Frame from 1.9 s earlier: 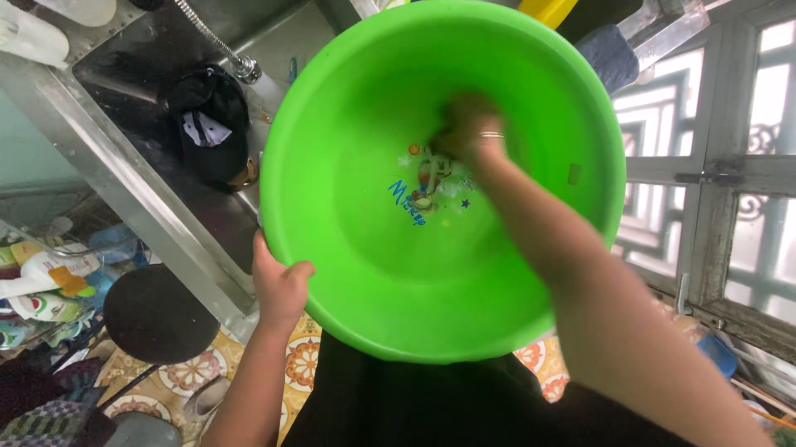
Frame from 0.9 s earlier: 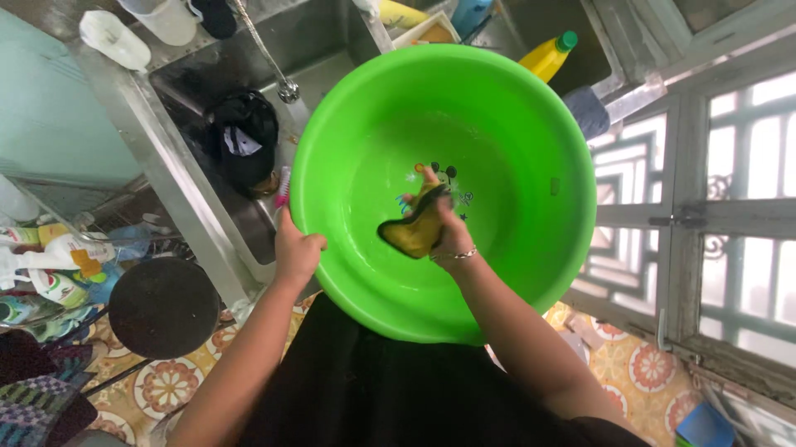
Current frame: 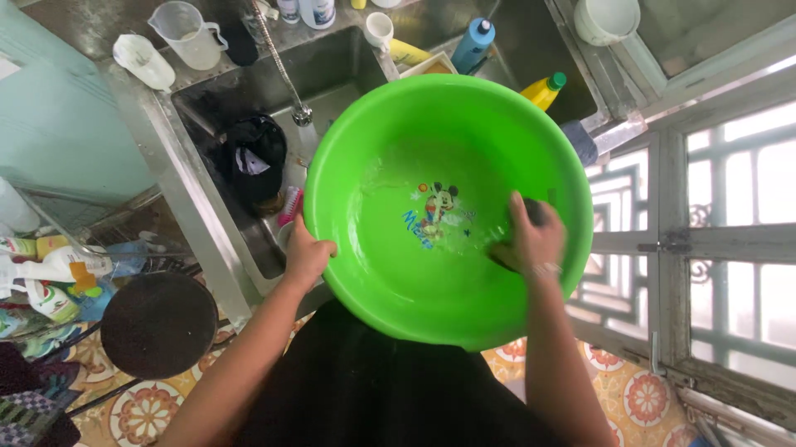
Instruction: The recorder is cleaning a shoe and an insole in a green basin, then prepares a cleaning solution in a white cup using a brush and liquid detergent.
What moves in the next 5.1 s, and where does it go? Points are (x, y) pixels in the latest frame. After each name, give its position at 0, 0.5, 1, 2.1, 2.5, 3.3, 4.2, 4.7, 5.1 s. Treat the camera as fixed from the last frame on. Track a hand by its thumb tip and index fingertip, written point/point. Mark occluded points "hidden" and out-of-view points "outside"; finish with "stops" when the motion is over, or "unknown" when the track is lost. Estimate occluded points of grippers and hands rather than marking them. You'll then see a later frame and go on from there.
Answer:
green plastic basin: (446, 211) (446, 217) (513, 185) (418, 199) (425, 217) (415, 194) (418, 178) (418, 174) (409, 180)
yellow and black scrubbing cloth: (520, 231) (577, 290) hidden (525, 263) (544, 279) (533, 267) (565, 228) (596, 216) (616, 187)
flexible chrome faucet: (294, 94) (294, 94) (294, 94) (294, 94) (278, 98) (305, 93) (318, 87) stops
left hand: (331, 248)/(317, 214) (332, 243)/(316, 215) (357, 240)/(351, 226) (305, 175)/(300, 182) (298, 104)/(296, 111) (294, 64)/(304, 78) (336, 249)/(315, 232) (346, 266)/(323, 256) unknown
right hand: (521, 200)/(521, 216) (564, 270)/(571, 284) unknown

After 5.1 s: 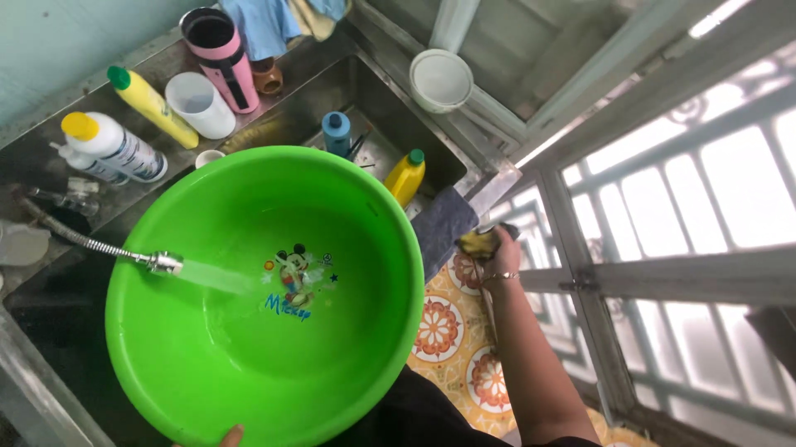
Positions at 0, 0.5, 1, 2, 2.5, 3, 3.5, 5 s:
green plastic basin: (279, 294) (273, 303) (293, 286) (307, 295) (303, 289) stops
yellow and black scrubbing cloth: (485, 240) (479, 178) stops
flexible chrome faucet: (128, 255) (128, 255) (128, 255) (128, 255) (128, 255) (128, 255) (150, 233) (182, 203)
right hand: (496, 225)/(484, 230) (468, 204)/(486, 203) (389, 246)/(394, 206) (408, 274)/(423, 233) (403, 269)/(418, 226) (219, 279)/(227, 245) (190, 250)/(200, 227) (195, 239)/(214, 217)

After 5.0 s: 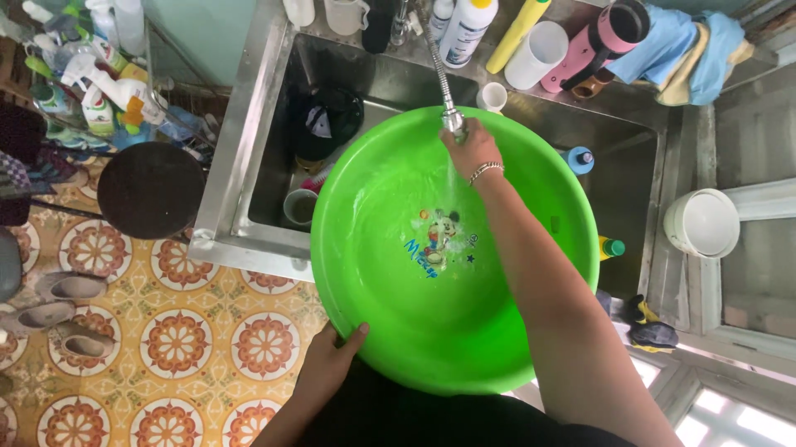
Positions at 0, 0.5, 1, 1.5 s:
left hand: (365, 330)/(357, 318) (367, 324)/(357, 308) (340, 317)/(321, 305) (272, 431)/(287, 424)
right hand: (442, 134)/(464, 132) (501, 244)/(515, 227) (550, 307)/(558, 292) (553, 310)/(560, 297)

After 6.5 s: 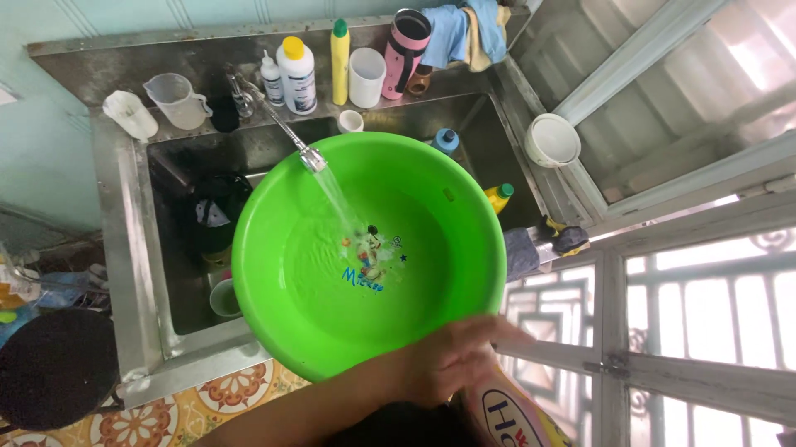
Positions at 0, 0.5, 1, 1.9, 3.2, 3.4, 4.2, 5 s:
pink fabric softener pouch: (512, 412) (526, 395) (536, 382) (470, 363) (457, 373) (461, 373) (477, 380) (516, 380)
left hand: (497, 342)/(501, 316) (480, 327)/(479, 328) (460, 303)/(468, 344) unknown

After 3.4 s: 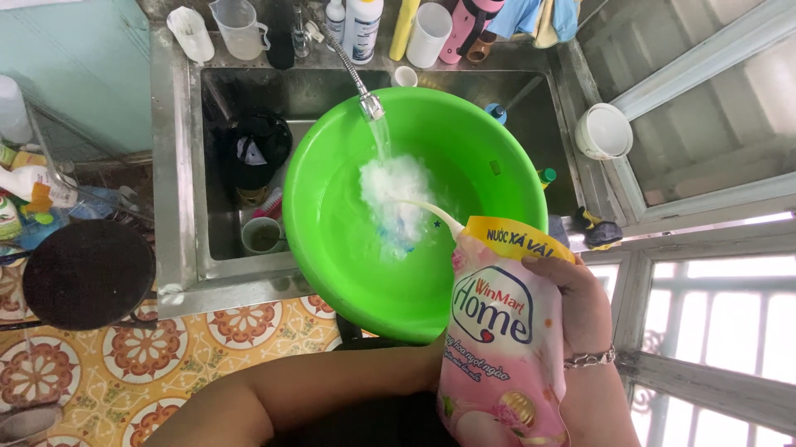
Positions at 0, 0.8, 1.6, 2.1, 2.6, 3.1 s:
pink fabric softener pouch: (504, 329) (524, 336) (553, 346) (617, 410) outside outside
small white pouch cap: hidden hidden hidden (507, 250) (589, 330) (621, 375)
right hand: (533, 261)/(530, 245) (565, 281)/(554, 260) (648, 347)/(637, 316) outside/(679, 430) outside outside

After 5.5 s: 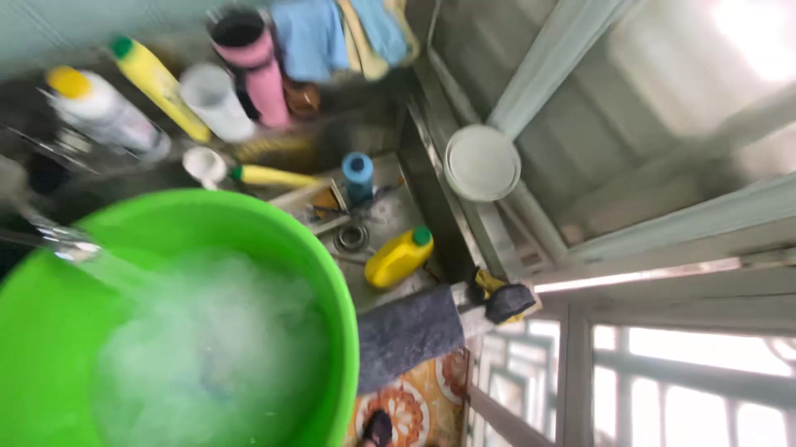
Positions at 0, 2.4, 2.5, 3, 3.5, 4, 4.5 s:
white cup with brownish residue: (110, 399) (110, 399) (110, 399) (110, 399) (110, 399) outside outside
thin blue-handled brush: hidden (173, 384) (173, 384) (173, 384) (94, 412) outside outside

